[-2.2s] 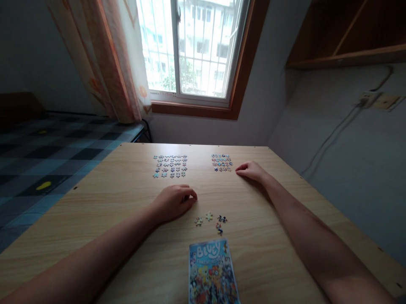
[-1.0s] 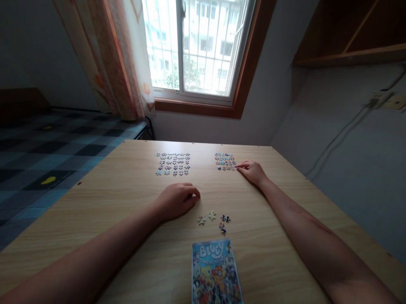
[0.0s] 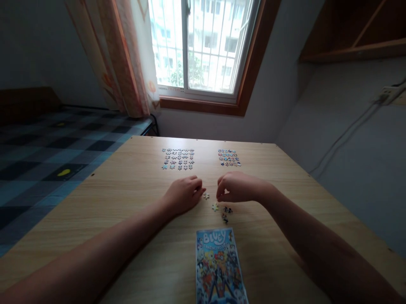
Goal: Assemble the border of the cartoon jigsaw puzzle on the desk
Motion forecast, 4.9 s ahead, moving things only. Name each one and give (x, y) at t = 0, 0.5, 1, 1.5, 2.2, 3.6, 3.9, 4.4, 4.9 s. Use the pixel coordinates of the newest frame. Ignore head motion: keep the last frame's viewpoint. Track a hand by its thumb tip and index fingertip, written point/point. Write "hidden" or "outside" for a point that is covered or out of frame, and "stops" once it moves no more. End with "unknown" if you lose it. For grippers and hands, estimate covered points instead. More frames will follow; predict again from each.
pale green puzzle piece: (206, 196) (209, 190) (216, 179) (222, 171) stops
pale yellow-green puzzle piece: (215, 206) (225, 189) (227, 170) stops
dark blue puzzle piece: (228, 209) (228, 209) (228, 209) (228, 209) (228, 209) (240, 177) (238, 172) (238, 170) (234, 169)
dark multicolored puzzle piece: (225, 219) (225, 219) (225, 219) (225, 219) (225, 219) (229, 205) (230, 187) hidden hidden
left hand: (204, 189)/(198, 193) (208, 193)/(207, 196) (219, 174)/(220, 174) (216, 175)/(223, 172) (216, 174)/(223, 168) (227, 202)/(220, 197) (229, 184)/(225, 186) (230, 186)/(228, 188) (232, 190)/(231, 191)
right hand: (222, 199)/(219, 203) (225, 189)/(227, 194) (228, 170)/(226, 172) (230, 170)/(228, 170) (232, 167)/(230, 166) (241, 179)/(239, 178) (239, 173)/(236, 173) (242, 170)/(237, 170) (238, 171)/(232, 170)

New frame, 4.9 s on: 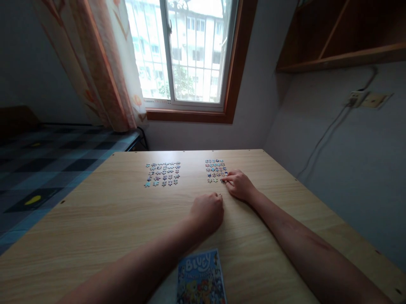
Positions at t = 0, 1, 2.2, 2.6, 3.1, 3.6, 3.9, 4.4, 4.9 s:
dark multicolored puzzle piece: hidden (220, 196) (227, 180) stops
left hand: (219, 205)/(219, 206) (218, 198)/(217, 203) (213, 197)/(214, 199) (212, 197)/(214, 198) (213, 197)/(216, 194) (213, 196)/(215, 197) (214, 196)/(214, 198) stops
right hand: (227, 182)/(221, 181) (221, 194)/(220, 196) (229, 179)/(226, 177) (227, 181)/(224, 181) (228, 179)/(225, 180) (224, 181)/(221, 180) (229, 177)/(226, 176) (229, 176)/(226, 175) (233, 175)/(233, 165)

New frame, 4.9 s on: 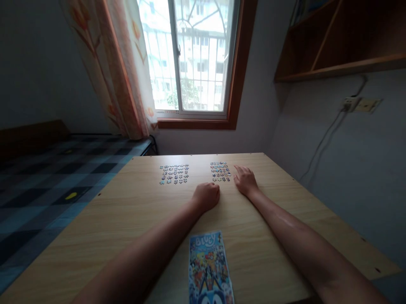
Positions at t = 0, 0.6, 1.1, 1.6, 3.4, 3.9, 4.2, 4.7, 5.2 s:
left hand: (219, 190)/(216, 194) (145, 193)/(138, 179) (126, 195)/(116, 189) (133, 184)/(123, 180) (139, 178)/(140, 185) (148, 178)/(145, 186) (149, 179)/(146, 186) (147, 183)/(144, 188) (145, 183)/(140, 187)
right hand: (235, 175)/(234, 166) (257, 191)/(260, 183) (256, 189)/(258, 181) (255, 174)/(256, 172) unknown

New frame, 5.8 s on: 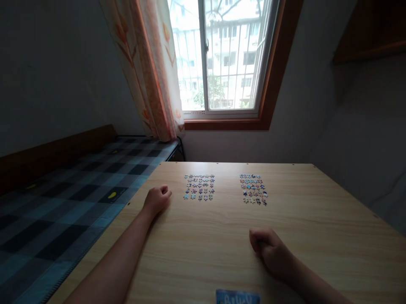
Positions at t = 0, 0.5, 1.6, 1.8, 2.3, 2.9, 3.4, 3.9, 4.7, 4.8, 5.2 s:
left hand: (170, 191)/(163, 197) (171, 189)/(164, 197) (194, 178)/(195, 174) (200, 176)/(200, 174) (205, 168)/(205, 170) (231, 187)/(228, 189) (206, 201)/(205, 195) (159, 212)/(154, 205) (162, 220)/(159, 210) stops
right hand: (261, 253)/(261, 254) (256, 251)/(256, 251) (268, 258)/(265, 247) (268, 257)/(265, 247) (269, 258)/(265, 247) (268, 257)/(265, 246) (271, 252)/(265, 238) (270, 244)/(265, 230) (267, 240)/(268, 230) (269, 242)/(268, 231) (269, 245)/(267, 234)

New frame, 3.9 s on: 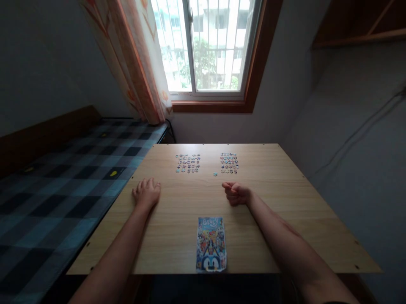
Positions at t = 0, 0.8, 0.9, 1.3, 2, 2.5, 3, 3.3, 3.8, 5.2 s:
Bluey picture card: (211, 243) (211, 243) (211, 243) (211, 243) (211, 243) (216, 228) (212, 224) (209, 219) stops
left hand: (157, 184)/(151, 179) (159, 189)/(156, 183) (159, 189)/(156, 183) (158, 189)/(156, 184) (173, 191)/(177, 190) (209, 231)/(212, 227) (206, 230)/(212, 215) (186, 179)/(187, 182) (169, 176)/(172, 172) (166, 163)/(166, 164)
right hand: (231, 195)/(231, 188) (230, 193)/(233, 189) (231, 195)/(233, 189) (231, 196)/(232, 191) (224, 197)/(224, 192) (225, 185)/(219, 182) (222, 187)/(217, 181) (219, 187)/(216, 178) (217, 184)/(215, 174) (216, 184)/(213, 176)

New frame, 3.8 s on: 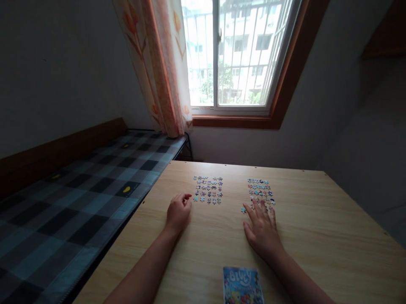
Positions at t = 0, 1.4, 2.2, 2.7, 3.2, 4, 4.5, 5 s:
left hand: (187, 202)/(191, 197) (184, 183)/(184, 184) (239, 223)/(244, 226) (239, 219)/(243, 216) (239, 218)/(242, 218) (241, 216)/(241, 219) stops
right hand: (248, 223)/(244, 206) (246, 222)/(242, 208) (255, 216)/(247, 206) (253, 216)/(244, 208) (251, 218)/(243, 212) (247, 218)/(243, 214) stops

